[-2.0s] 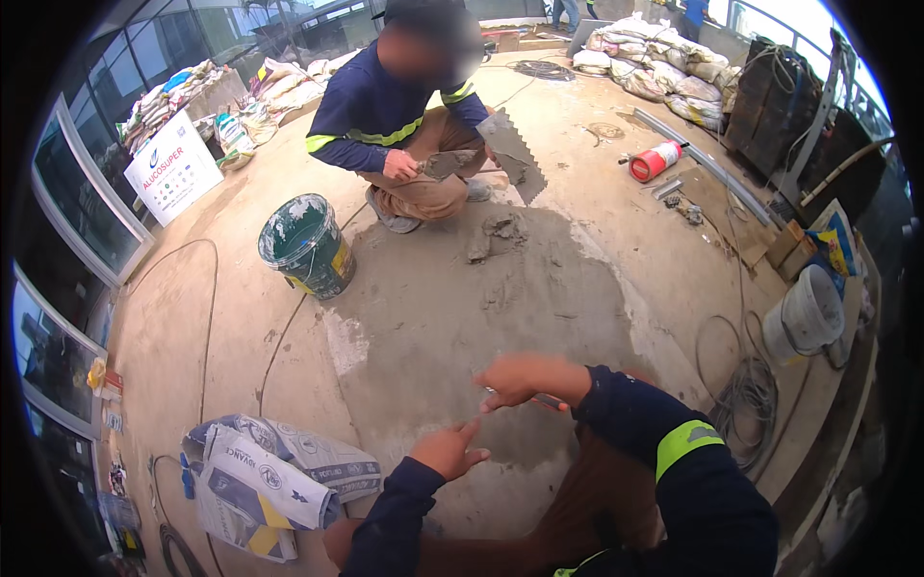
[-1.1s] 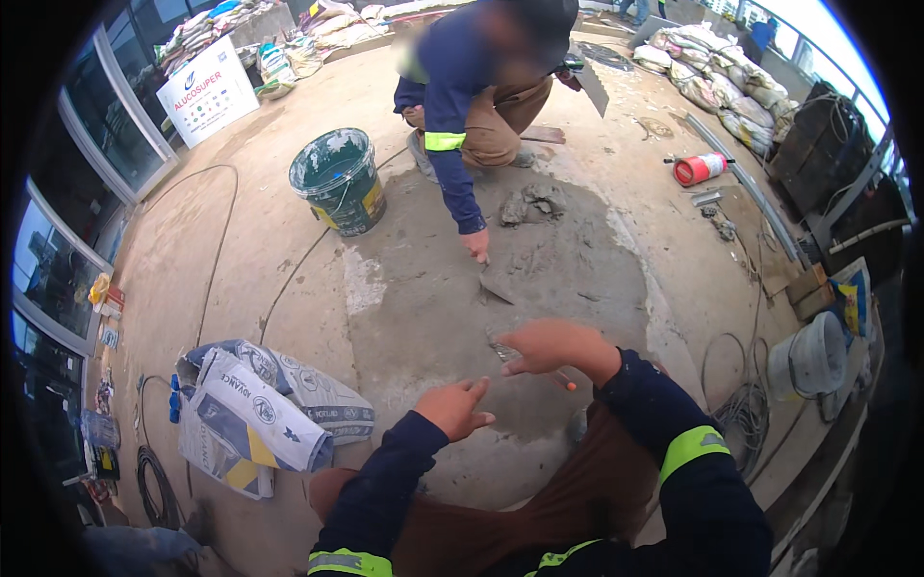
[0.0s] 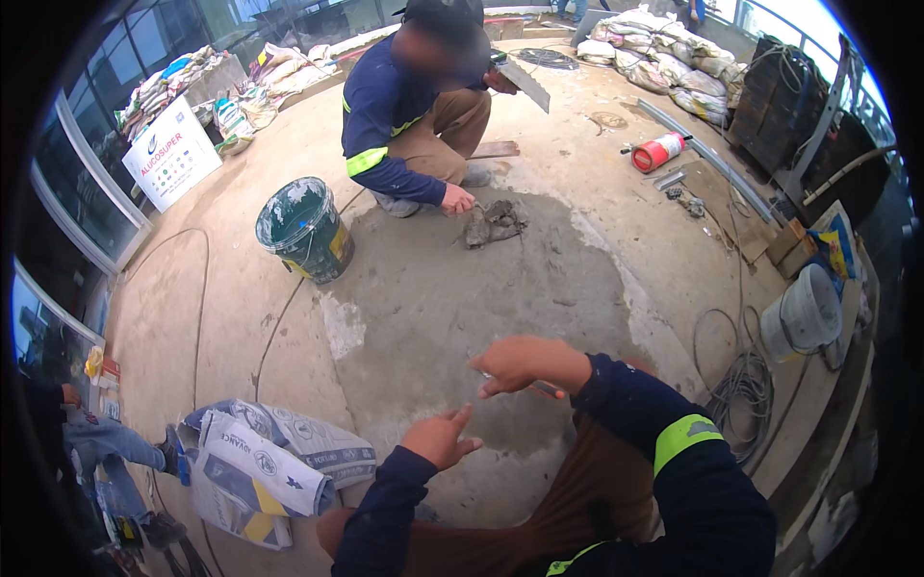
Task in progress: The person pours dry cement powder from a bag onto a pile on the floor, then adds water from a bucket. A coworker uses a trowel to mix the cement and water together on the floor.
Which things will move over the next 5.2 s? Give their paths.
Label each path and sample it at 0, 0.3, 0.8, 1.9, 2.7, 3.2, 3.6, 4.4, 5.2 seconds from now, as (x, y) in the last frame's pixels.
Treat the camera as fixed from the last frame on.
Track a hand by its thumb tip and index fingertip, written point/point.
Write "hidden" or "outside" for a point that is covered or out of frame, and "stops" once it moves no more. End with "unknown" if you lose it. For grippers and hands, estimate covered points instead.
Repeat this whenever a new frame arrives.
opened white, blue and yellow cement bag: (286, 454) (286, 454) (286, 454) (286, 454) (286, 454) (286, 454) (286, 454) (269, 455) (251, 435)
left hand: (479, 444)/(467, 408) (479, 443)/(467, 408) (480, 443)/(467, 409) (480, 441)/(468, 410) (478, 441)/(466, 410) (474, 436)/(462, 405) (349, 402)/(313, 382) (252, 499)/(251, 505) (223, 461)/(239, 464)
right hand: (486, 394)/(484, 369) (485, 394)/(488, 374) (486, 397)/(486, 373) (483, 397)/(480, 372) (482, 398)/(483, 376) (481, 396)/(482, 374) (482, 390)/(476, 363) (453, 407)/(444, 381) (282, 486)/(285, 466)

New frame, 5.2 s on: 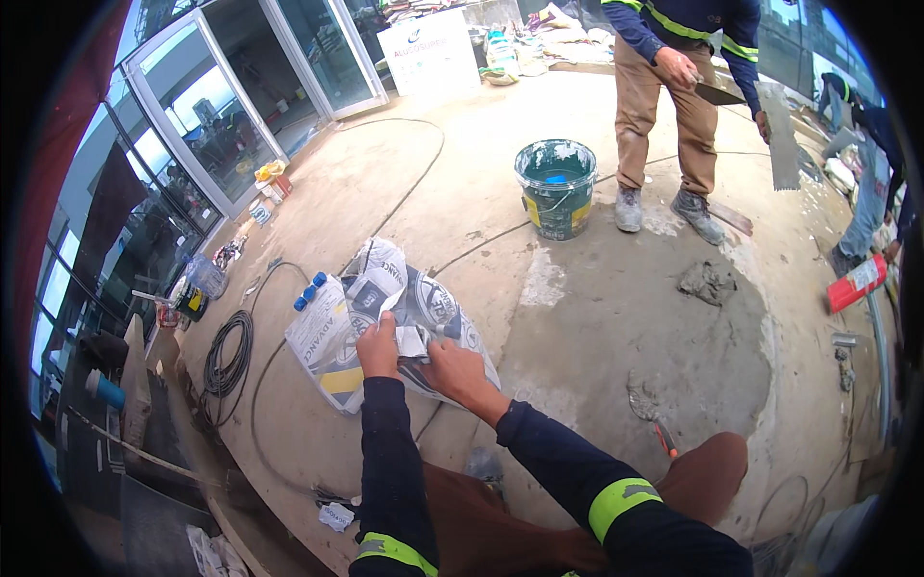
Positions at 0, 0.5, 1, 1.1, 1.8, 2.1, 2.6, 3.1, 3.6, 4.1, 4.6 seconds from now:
opened white, blue and yellow cement bag: (419, 310) (419, 306) (471, 297) (481, 295) (534, 320) (539, 321) (551, 324) stops
left hand: (385, 312)/(395, 325) (421, 292)/(433, 292) (484, 269)/(497, 267) (501, 271)/(512, 268) (607, 324)/(612, 328) (626, 351)/(625, 351) (630, 415)/(633, 390) (625, 424)/(633, 399) (623, 427)/(629, 401) (620, 432)/(626, 405) (616, 412)/(620, 389)
right hand: (421, 366)/(437, 353) (443, 366)/(453, 369) (501, 336)/(510, 338) (511, 338)/(518, 340) (590, 372)/(594, 367) (588, 370)/(595, 366) (597, 383)/(596, 376) (586, 414)/(585, 405) (568, 413)/(565, 403) (562, 418)/(558, 412) (548, 417)/(542, 419)

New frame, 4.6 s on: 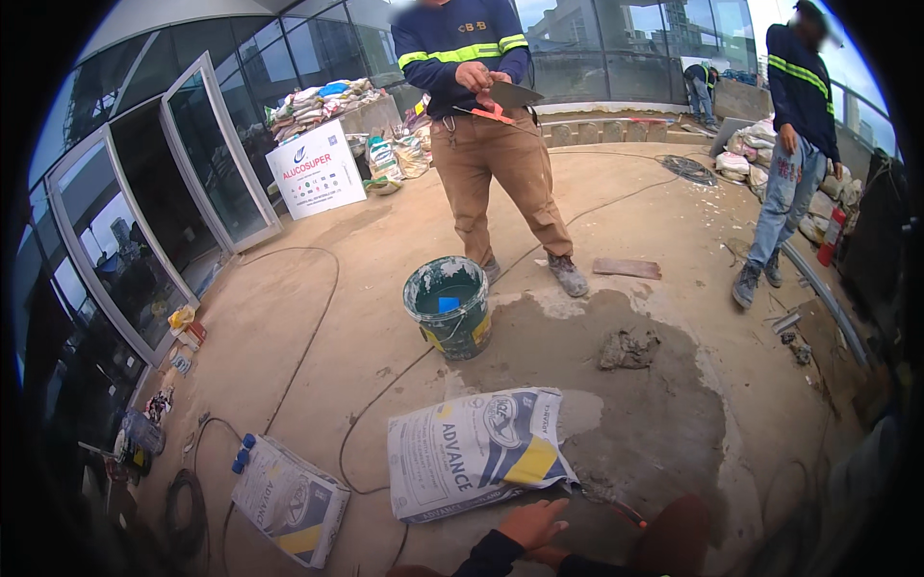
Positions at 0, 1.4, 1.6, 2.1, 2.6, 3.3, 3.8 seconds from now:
orange-handled pointing trowel: (612, 503) (612, 503) (612, 503) (612, 503) (612, 503) (606, 506) (610, 554)
left hand: (566, 524)/(564, 501) outside/(267, 568) (236, 538)/(243, 529) (311, 333)/(319, 334) (319, 328)/(331, 320) (307, 392)/(322, 377) (355, 387)/(369, 373)
right hand: (506, 534)/(502, 535) (621, 484)/(616, 491) (637, 477)/(630, 483) (587, 507)/(579, 508) (507, 527)/(502, 529) (613, 522)/(622, 513) (586, 572)/(604, 571)

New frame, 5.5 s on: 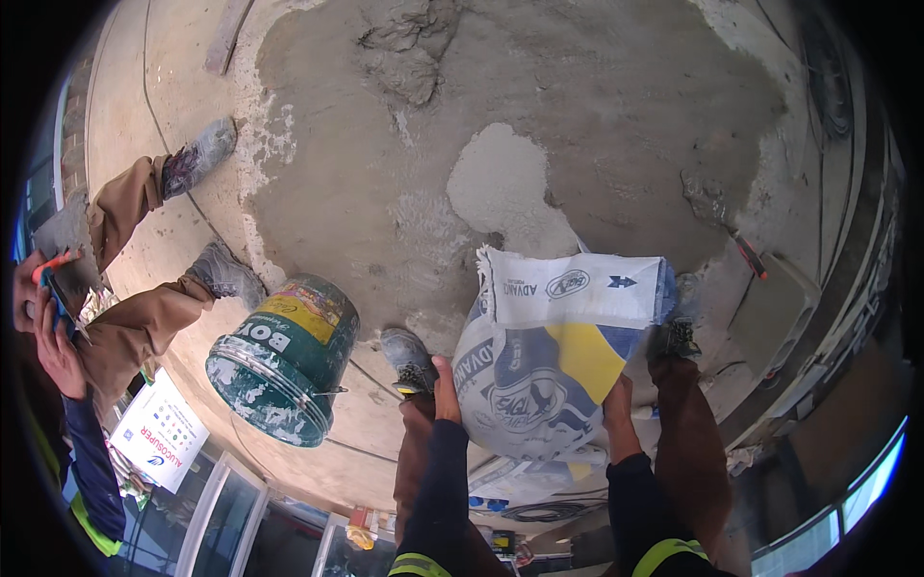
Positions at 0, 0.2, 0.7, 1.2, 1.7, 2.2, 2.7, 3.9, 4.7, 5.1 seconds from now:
opened white, blue and yellow cement bag: (549, 353) (572, 326) (572, 280) (570, 274) (581, 273) (575, 283) (574, 276) (589, 283) stops
left hand: (434, 360)/(465, 361) (441, 328)/(472, 338) (466, 296)/(483, 299) (501, 265)/(496, 257) (498, 284)/(506, 290) (487, 283)/(492, 284) (504, 261)/(491, 277) (496, 301)/(502, 295) (516, 253)/(499, 269) (505, 251)/(504, 269)
right hand: (608, 366)/(596, 369) (640, 341)/(629, 349) (647, 282)/(635, 298) (634, 266)/(633, 257) (668, 281)/(647, 280) (665, 269)/(642, 268) (644, 239)/(636, 250) (660, 270)/(644, 277) (630, 242)/(631, 257) (648, 247)/(643, 258)

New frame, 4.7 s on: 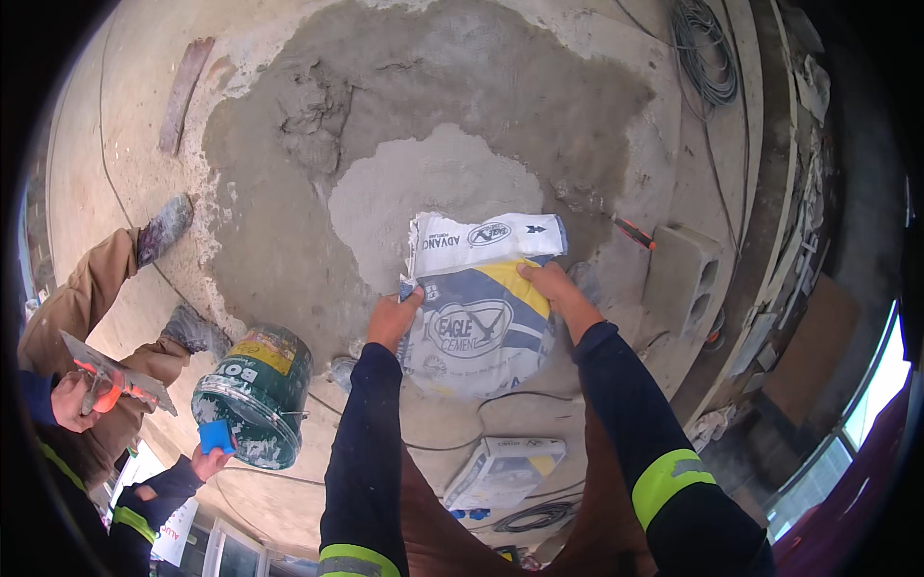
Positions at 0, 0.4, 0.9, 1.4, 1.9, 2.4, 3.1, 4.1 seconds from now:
opened white, blue and yellow cement bag: (479, 306) (481, 305) (482, 298) (485, 305) (486, 331) (498, 369) (483, 330) (494, 343)
left hand: (421, 290)/(413, 303) (412, 290)/(416, 303) (404, 290)/(420, 304) (407, 291)/(415, 313) (418, 338)/(426, 353) (430, 383)/(436, 388) (403, 330)/(421, 346) (422, 361)/(430, 365)
right hand: (518, 265)/(526, 275) (531, 268)/(535, 274) (544, 262)/(540, 253) (532, 274)/(546, 274) (542, 304)/(545, 298) (550, 353)/(553, 341) (533, 291)/(543, 299) (542, 334)/(552, 351)

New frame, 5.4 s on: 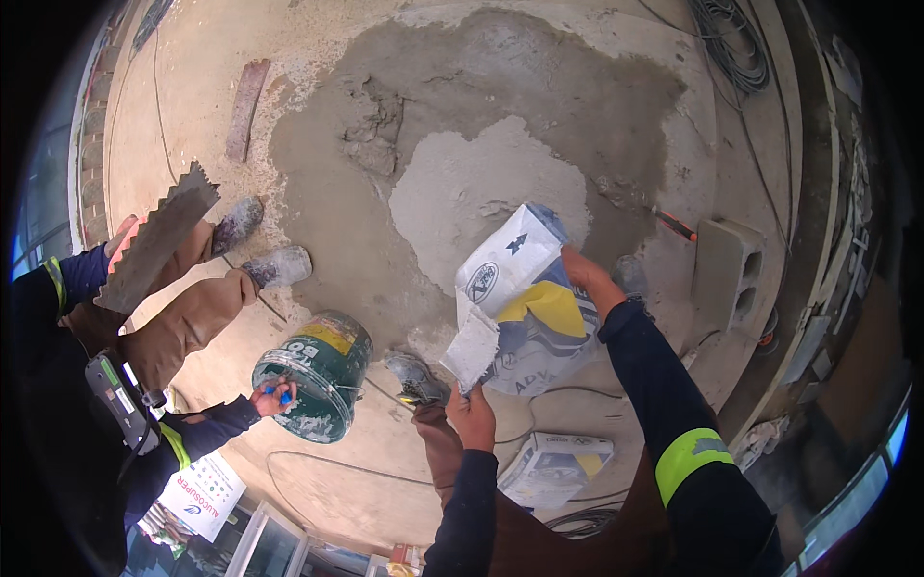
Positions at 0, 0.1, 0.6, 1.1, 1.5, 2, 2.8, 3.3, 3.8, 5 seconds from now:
opened white, blue and yellow cement bag: (531, 306) (524, 307) (519, 295) (532, 302) (539, 332) (530, 313) (541, 392) (536, 387) (527, 395) (521, 438)
left hand: (473, 382)/(474, 374) (466, 373)/(471, 367) (455, 349)/(469, 353) (468, 352)/(474, 355) (487, 401)/(486, 394) (471, 359)/(477, 360) (476, 445)/(481, 439) (481, 428)/(487, 433) (479, 419)/(485, 419) (488, 469)/(478, 463)
right hand: (533, 267)/(532, 256) (531, 263)/(527, 254) (550, 244)/(535, 246) (571, 255)/(552, 259) (594, 287)/(570, 288) (580, 254)/(557, 255) (590, 379)/(593, 361) (589, 380)/(589, 362) (596, 389)/(587, 379) (584, 428)/(585, 424)

